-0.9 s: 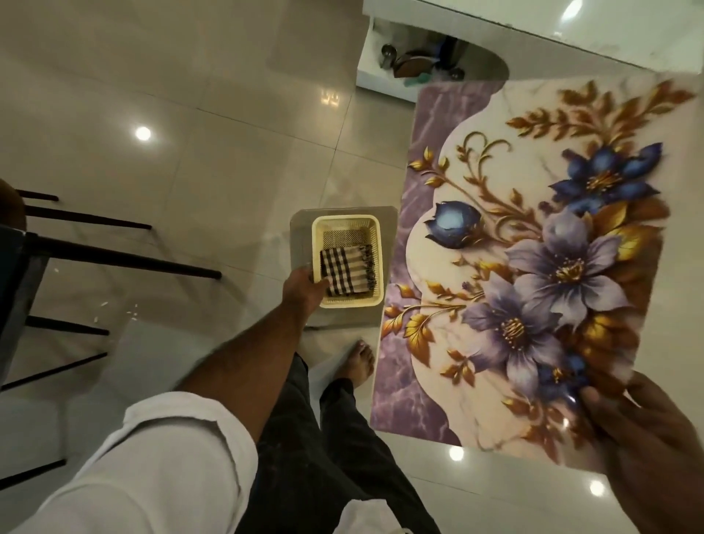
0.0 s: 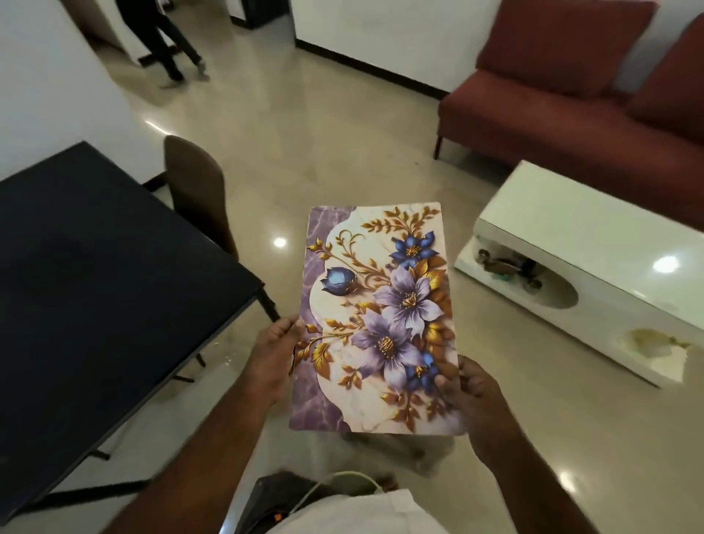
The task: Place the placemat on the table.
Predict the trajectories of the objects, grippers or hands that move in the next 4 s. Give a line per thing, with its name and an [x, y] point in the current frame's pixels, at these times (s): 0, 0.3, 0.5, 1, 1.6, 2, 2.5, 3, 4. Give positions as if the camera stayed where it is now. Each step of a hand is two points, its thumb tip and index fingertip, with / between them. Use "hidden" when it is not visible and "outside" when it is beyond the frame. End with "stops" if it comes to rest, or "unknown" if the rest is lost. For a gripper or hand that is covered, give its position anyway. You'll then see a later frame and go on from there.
purple and cream floral placemat: [375, 314] [264, 325] [177, 348] [70, 331] [71, 333] [64, 338] [47, 290] [101, 224] [125, 228]
purple and cream floral placemat: hidden hidden hidden hidden outside outside [75, 355] stops
left hand: [303, 323]/[313, 325] [183, 363]/[197, 356] [87, 405]/[104, 396] [1, 392]/[7, 395] [32, 387]/[42, 402] [34, 380]/[23, 400] [2, 345]/[13, 343] [55, 257]/[55, 258] [82, 256]/[82, 261]
right hand: [440, 384]/[434, 367] [335, 366]/[331, 356] [260, 370]/[258, 358] [144, 320]/[147, 314] [132, 303]/[130, 302] [129, 309]/[137, 303] [126, 273]/[127, 272] [162, 212]/[163, 211] [175, 219]/[184, 214]

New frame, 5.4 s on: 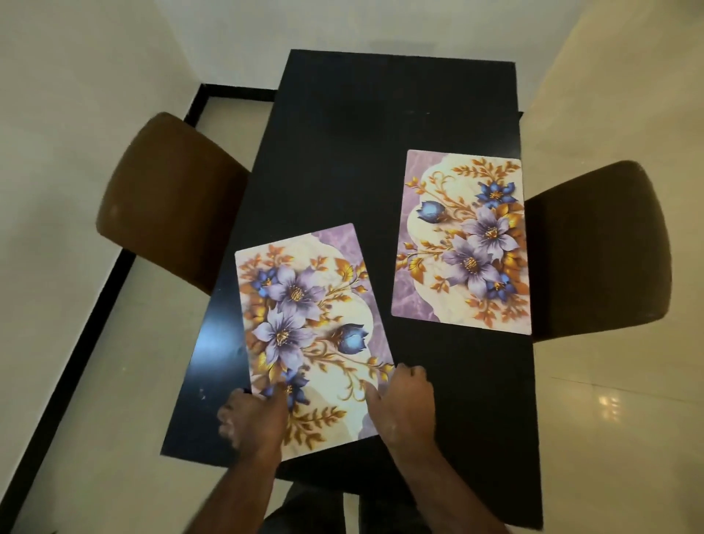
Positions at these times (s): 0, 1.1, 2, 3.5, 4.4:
purple and cream floral placemat: [313, 334] [318, 322] [300, 264] [304, 219] [301, 219]
left hand: [280, 383]/[249, 403] [284, 368]/[294, 380] [221, 286]/[225, 284] [231, 227]/[228, 228] [236, 229]/[230, 231]
right hand: [367, 378]/[397, 368] [351, 364]/[363, 379] [345, 281]/[350, 277] [336, 235]/[355, 234] [339, 233]/[361, 229]

